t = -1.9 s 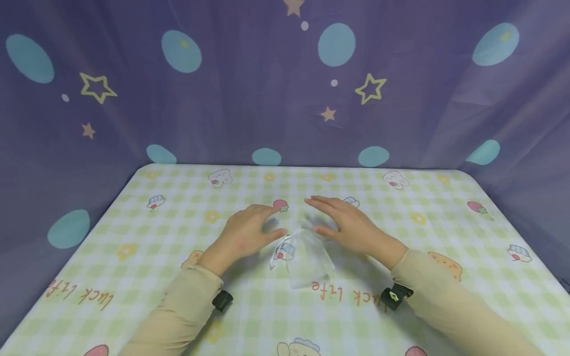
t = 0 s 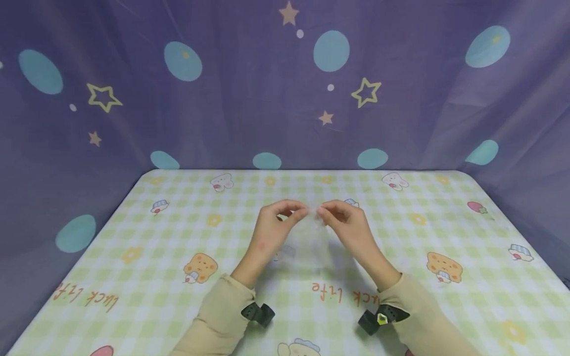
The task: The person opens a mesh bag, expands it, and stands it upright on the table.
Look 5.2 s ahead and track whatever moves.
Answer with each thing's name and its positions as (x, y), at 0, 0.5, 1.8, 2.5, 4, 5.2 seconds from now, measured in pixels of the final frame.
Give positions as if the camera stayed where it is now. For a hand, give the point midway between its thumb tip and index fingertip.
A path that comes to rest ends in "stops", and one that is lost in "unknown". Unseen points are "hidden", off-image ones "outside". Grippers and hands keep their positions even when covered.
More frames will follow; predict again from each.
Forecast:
sheer white mesh drawstring bag: (308, 240) (305, 244) (308, 235) (305, 232) (308, 226) (307, 226)
left hand: (302, 209) (299, 208) (294, 206) (288, 204) (285, 201) (283, 201)
right hand: (312, 210) (313, 213) (319, 208) (323, 206) (327, 203) (332, 203)

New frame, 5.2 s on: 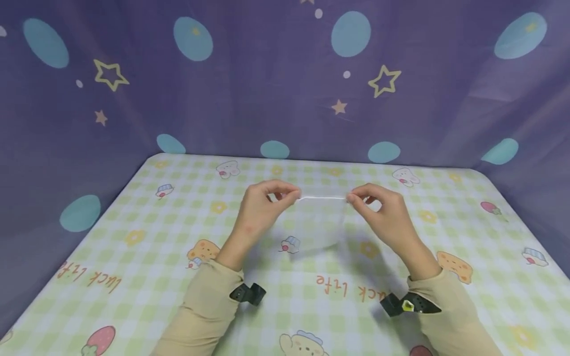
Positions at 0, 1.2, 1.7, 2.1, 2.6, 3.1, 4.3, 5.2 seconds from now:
sheer white mesh drawstring bag: (318, 220) (316, 225) (314, 229) (310, 224) (318, 216) (327, 206) (328, 200) (320, 210)
left hand: (293, 192) (293, 193) (291, 195) (289, 190) (292, 190) (302, 204) (306, 203) (294, 195)
right hand: (343, 197) (334, 199) (331, 202) (325, 208) (333, 201) (341, 193) (341, 193) (345, 190)

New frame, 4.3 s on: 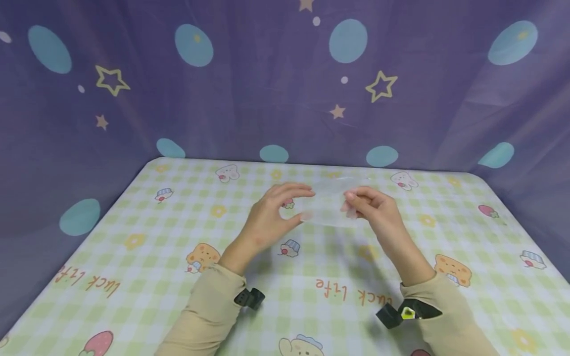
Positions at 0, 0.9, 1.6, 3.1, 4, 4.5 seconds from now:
sheer white mesh drawstring bag: (327, 203) (319, 213) (319, 233) (318, 222) (318, 214) (327, 216)
left hand: (305, 205) (293, 198) (303, 209) (299, 204) (307, 203) (312, 210)
right hand: (339, 196) (344, 192) (330, 206) (326, 203) (321, 205) (324, 208)

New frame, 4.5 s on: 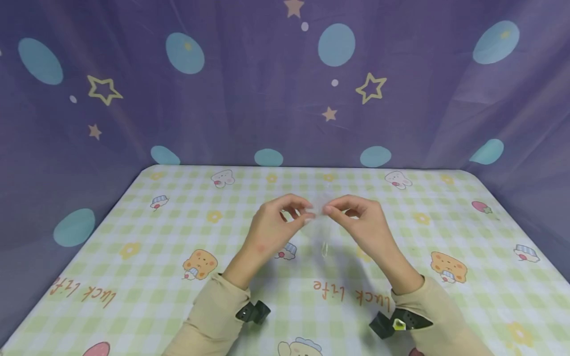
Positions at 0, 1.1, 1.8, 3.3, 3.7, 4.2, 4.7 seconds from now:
sheer white mesh drawstring bag: (321, 218) (312, 215) (322, 213) (322, 217) (314, 223) (312, 226) (309, 227)
left hand: (306, 212) (302, 209) (305, 206) (300, 205) (299, 209) (292, 206) (299, 214)
right hand: (318, 209) (315, 207) (321, 210) (316, 213) (310, 215) stops

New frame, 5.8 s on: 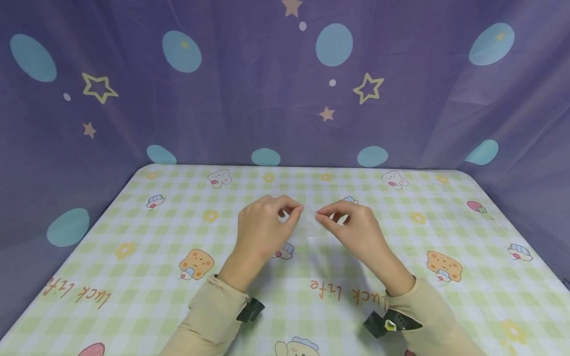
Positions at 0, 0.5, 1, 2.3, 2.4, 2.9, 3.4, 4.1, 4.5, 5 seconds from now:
left hand: (294, 209) (308, 215) (301, 215) (300, 208) (297, 208) (296, 204) (290, 204) (296, 213) (298, 214) (303, 214)

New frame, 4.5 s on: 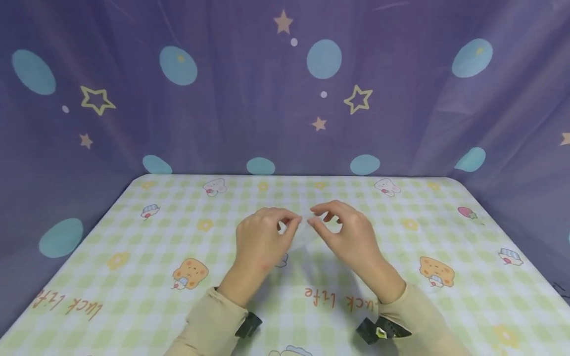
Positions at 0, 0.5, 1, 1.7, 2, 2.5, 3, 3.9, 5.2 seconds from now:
left hand: (291, 219) (296, 220) (286, 217) (287, 217) (293, 217) (281, 213) (297, 221) (285, 218) (284, 216)

